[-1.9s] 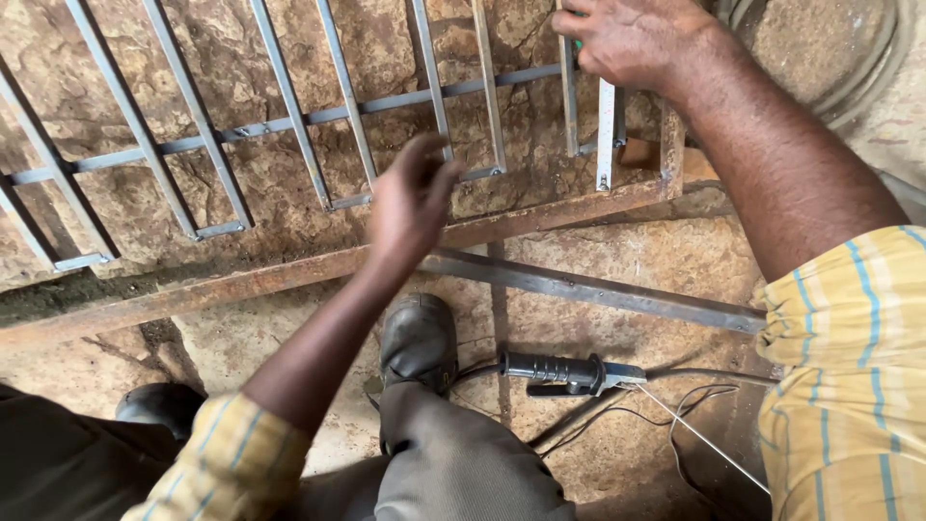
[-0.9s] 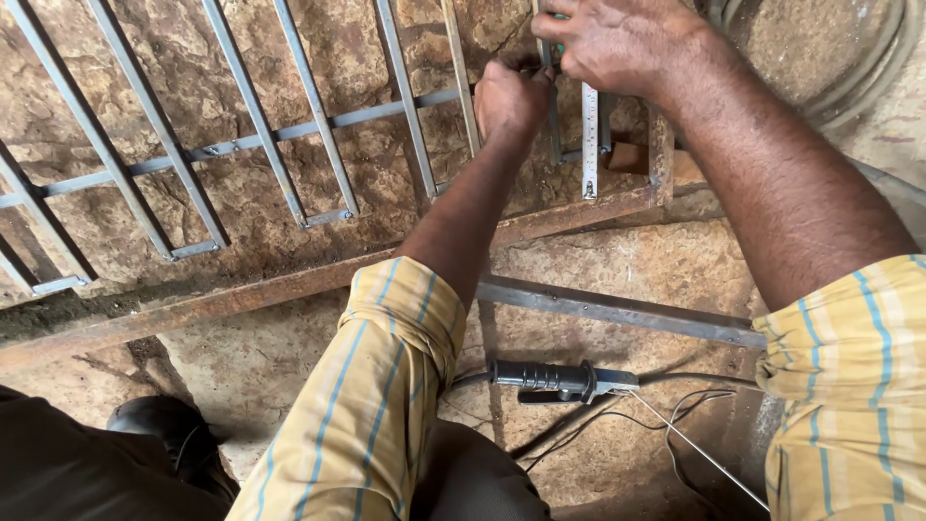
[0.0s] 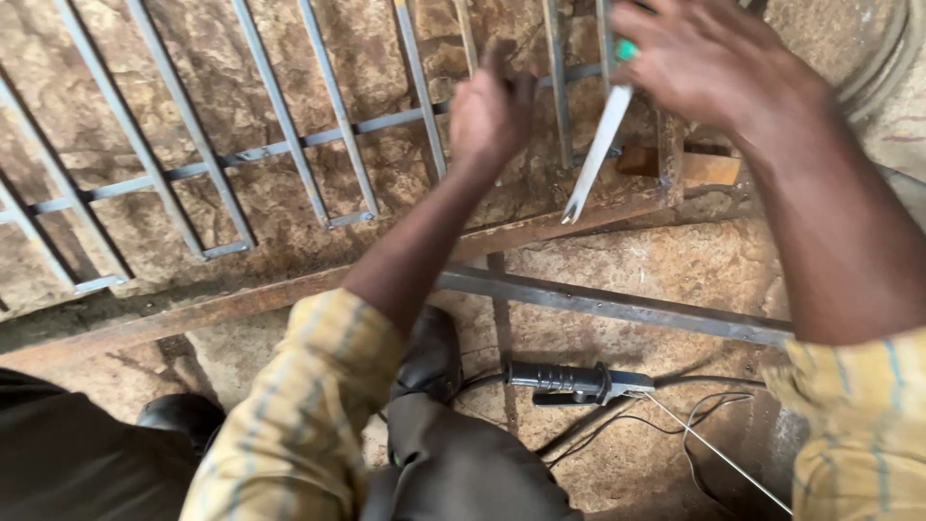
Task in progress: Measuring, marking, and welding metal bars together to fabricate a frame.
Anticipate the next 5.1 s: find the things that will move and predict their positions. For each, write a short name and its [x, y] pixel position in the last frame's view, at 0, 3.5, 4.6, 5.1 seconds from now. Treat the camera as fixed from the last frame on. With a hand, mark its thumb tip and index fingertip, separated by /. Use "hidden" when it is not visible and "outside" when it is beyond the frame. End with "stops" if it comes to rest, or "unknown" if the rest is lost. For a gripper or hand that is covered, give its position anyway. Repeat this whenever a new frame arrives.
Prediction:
white and green tape measure: [621, 90] [486, 342] stops
black welding electrode holder with rod: [580, 382] [713, 421] [569, 309] [569, 307]
left hand: [520, 77]/[502, 38] [364, 201]/[275, 165] [346, 197]/[260, 161] [339, 199]/[272, 160]
right hand: [633, 74]/[627, 39] outside/[719, 486] [552, 323]/[545, 299] [541, 331]/[552, 317]

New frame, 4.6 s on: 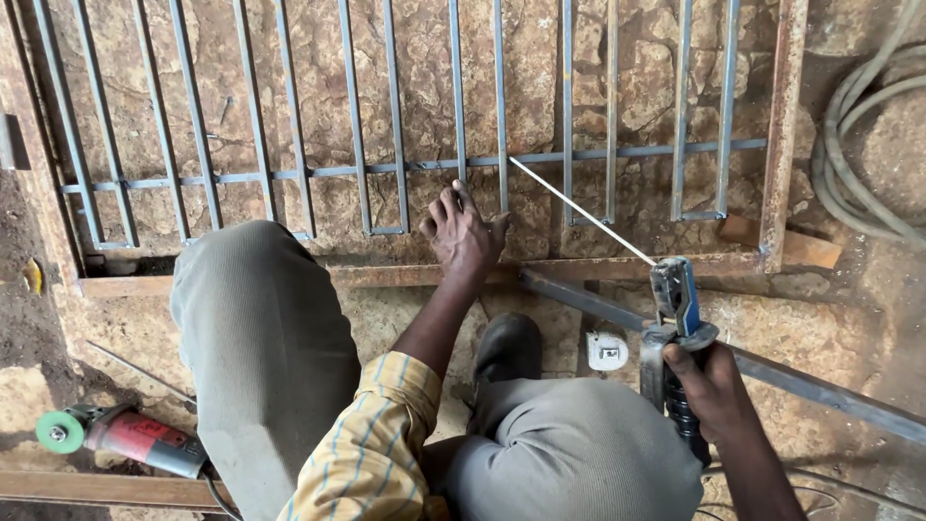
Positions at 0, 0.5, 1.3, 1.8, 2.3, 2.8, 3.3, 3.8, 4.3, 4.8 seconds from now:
black welding electrode holder with rod: [679, 347] [678, 347] [724, 315] [760, 313] [908, 384] [816, 378] [797, 366] [818, 357] [858, 334] [924, 288]
left hand: [507, 218]/[453, 182] [505, 218]/[464, 182] [505, 218]/[463, 179] [505, 218]/[448, 178] [550, 214]/[499, 160] [577, 224]/[557, 202] [573, 218]/[556, 206] [575, 218]/[555, 204] [581, 218]/[555, 197] [582, 215]/[557, 186]
right hand: [667, 348]/[657, 334] [652, 356]/[662, 351] [697, 314]/[694, 313] [740, 324]/[724, 307] outside/[890, 365] [809, 382]/[809, 363] [784, 371]/[786, 355] [774, 380]/[806, 341] [816, 350]/[835, 317] [875, 309]/[885, 276]

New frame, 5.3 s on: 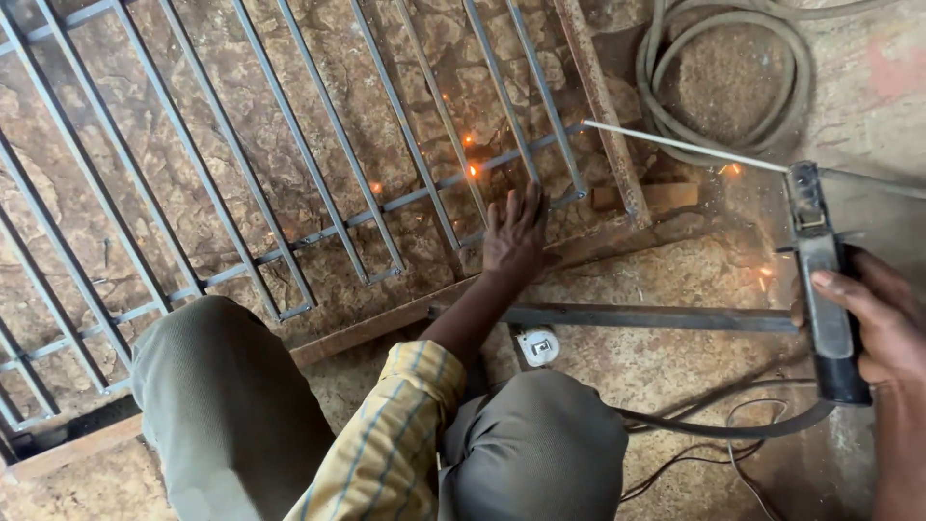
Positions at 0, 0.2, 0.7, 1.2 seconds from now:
black welding electrode holder with rod: [823, 282] [817, 281] [813, 272] [805, 334]
left hand: [559, 261]/[543, 192] [565, 256]/[551, 192] [558, 263]/[539, 238] [555, 280]/[543, 235]
right hand: [824, 273]/[815, 278] [807, 274]/[802, 270] [802, 268]/[791, 261] [788, 318]/[780, 292]

